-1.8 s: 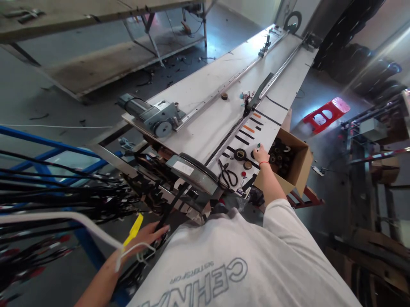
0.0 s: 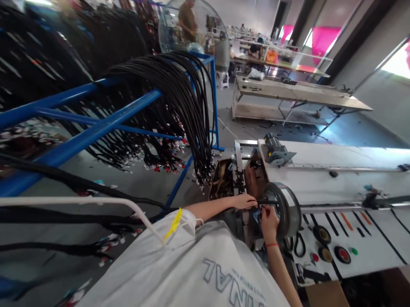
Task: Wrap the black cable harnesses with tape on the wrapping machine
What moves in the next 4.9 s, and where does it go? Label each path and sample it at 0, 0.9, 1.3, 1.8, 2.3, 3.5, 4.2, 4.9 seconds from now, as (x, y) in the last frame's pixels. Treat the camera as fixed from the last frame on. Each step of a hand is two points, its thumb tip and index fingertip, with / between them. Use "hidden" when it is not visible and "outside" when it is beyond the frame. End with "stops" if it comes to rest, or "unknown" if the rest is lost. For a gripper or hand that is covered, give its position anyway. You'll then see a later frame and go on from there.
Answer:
black cable harness: (261, 202) (241, 212) (239, 212) (239, 214) (240, 210) (260, 194) (248, 211) (251, 219)
left hand: (256, 205)/(255, 210) (234, 214)/(231, 217) (233, 214)/(230, 216) (235, 215)/(230, 220) (234, 216)/(229, 218) (258, 196)/(262, 193) (242, 214)/(243, 210) (243, 223)/(245, 220)
right hand: (264, 208)/(263, 210) (313, 240)/(326, 255) (314, 255)/(329, 283) (318, 258)/(326, 281) (321, 261)/(327, 283) (299, 220)/(290, 226) (282, 212)/(269, 212) (249, 226)/(244, 227)

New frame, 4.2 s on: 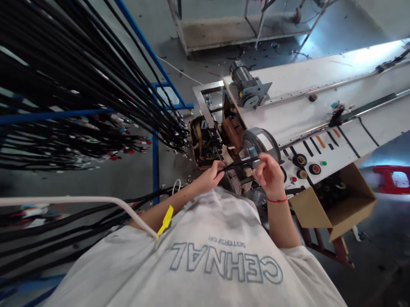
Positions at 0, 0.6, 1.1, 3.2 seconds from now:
black cable harness: (229, 167) (234, 173) (241, 180) (239, 171)
left hand: (223, 172)/(224, 167) (225, 180)/(228, 176) (244, 184)/(233, 188) (234, 179)/(235, 179)
right hand: (260, 160)/(248, 164) (232, 180)/(229, 181) (243, 188)/(240, 194) (282, 163)/(274, 164)

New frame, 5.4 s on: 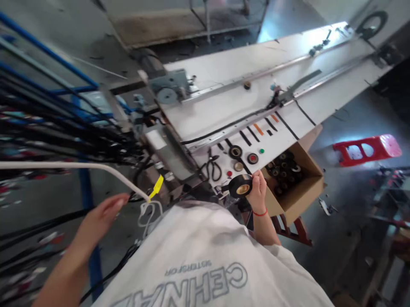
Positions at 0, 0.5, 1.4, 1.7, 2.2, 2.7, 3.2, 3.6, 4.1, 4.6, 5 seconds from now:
black cable harness: (142, 171) (85, 208) (118, 168) (118, 168) (119, 167) (126, 164) (132, 164) (132, 165) (138, 164) (129, 161) (129, 162)
large black tape roll: (241, 187) (72, 190) (32, 206) (23, 207) (25, 209) (39, 206) (47, 203) (45, 206) (48, 209) (65, 198) (65, 205)
left hand: (137, 197)/(138, 203) (33, 221)/(87, 178) (34, 192)/(81, 196) (29, 186)/(76, 188) (27, 186)/(80, 186) (48, 182)/(92, 190) (46, 181)/(92, 181) (49, 183)/(95, 186) (49, 185)/(95, 183) (25, 208)/(74, 174) (22, 217)/(81, 192)
right hand: (255, 176)/(252, 184) (82, 195)/(113, 186) outside/(15, 213) outside outside/(8, 212) outside/(18, 212) (10, 214)/(25, 206) (12, 220)/(30, 201) (4, 226)/(30, 205) (73, 206)/(60, 191) (81, 207)/(61, 196)

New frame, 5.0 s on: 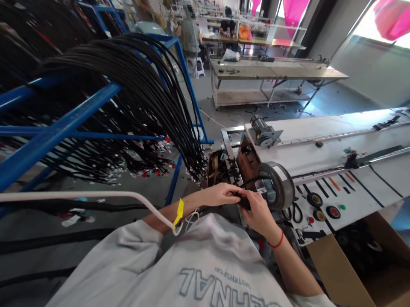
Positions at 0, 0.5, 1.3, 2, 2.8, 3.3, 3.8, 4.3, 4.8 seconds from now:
black cable harness: (247, 182) (249, 181) (243, 202) (252, 182) stops
large black tape roll: (243, 201) (247, 203) (255, 197) (242, 194) (262, 206) (256, 193) (257, 197) (258, 201) (255, 197)
left hand: (242, 201)/(247, 196) (245, 199)/(248, 200) (253, 200)/(253, 206) (249, 204)/(245, 196) (261, 201)/(261, 209) (257, 188)/(257, 200) unknown
right hand: (243, 206)/(238, 195) (245, 207)/(243, 199) (265, 185)/(255, 193) (248, 195)/(255, 194) (268, 207)/(265, 215) (260, 189)/(258, 188) (269, 209)/(264, 204) (263, 212)/(261, 196) (262, 202)/(259, 197)

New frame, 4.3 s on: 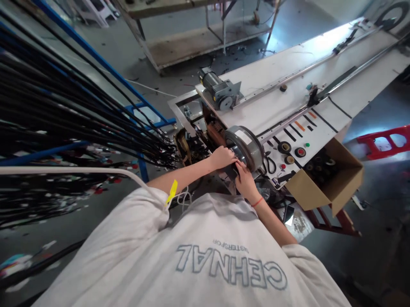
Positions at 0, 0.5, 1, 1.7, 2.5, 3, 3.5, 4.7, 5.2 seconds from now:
black cable harness: (217, 152) (217, 152) (217, 152) (217, 152) (217, 152) (219, 165) (216, 173) (224, 165) (231, 160)
left hand: (234, 162)/(230, 162) (227, 158)/(221, 160) (233, 159)/(228, 170) (235, 162)/(230, 163) (218, 157)/(217, 156) (223, 167)/(223, 168) (211, 180)/(212, 187) (216, 175)/(213, 176) (225, 165)/(217, 167)
right hand: (239, 177)/(233, 164) (235, 170)/(231, 167) (233, 172)/(231, 160) (238, 177)/(233, 163) (229, 161)/(236, 169) (218, 155)/(222, 162) (289, 162)/(291, 167) (257, 146)/(255, 144) (261, 137)/(258, 136)

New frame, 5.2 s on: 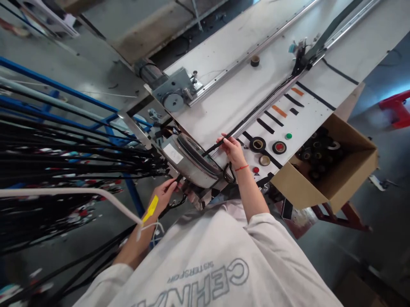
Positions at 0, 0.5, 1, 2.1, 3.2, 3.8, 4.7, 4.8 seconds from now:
black cable harness: (179, 177) (176, 170) (177, 174) (174, 178) (175, 175) (166, 188) (176, 178) (176, 177)
left hand: (179, 181)/(179, 180) (178, 174)/(180, 178) (177, 176)/(184, 181) (175, 184)/(180, 190) (178, 180)/(181, 184) (165, 203)/(167, 203) (172, 184)/(180, 185) (176, 181)/(184, 180)
right hand: (223, 138)/(223, 135) (250, 156)/(256, 149) (265, 162)/(277, 168) (266, 162)/(278, 171) (265, 163)/(277, 172) stops

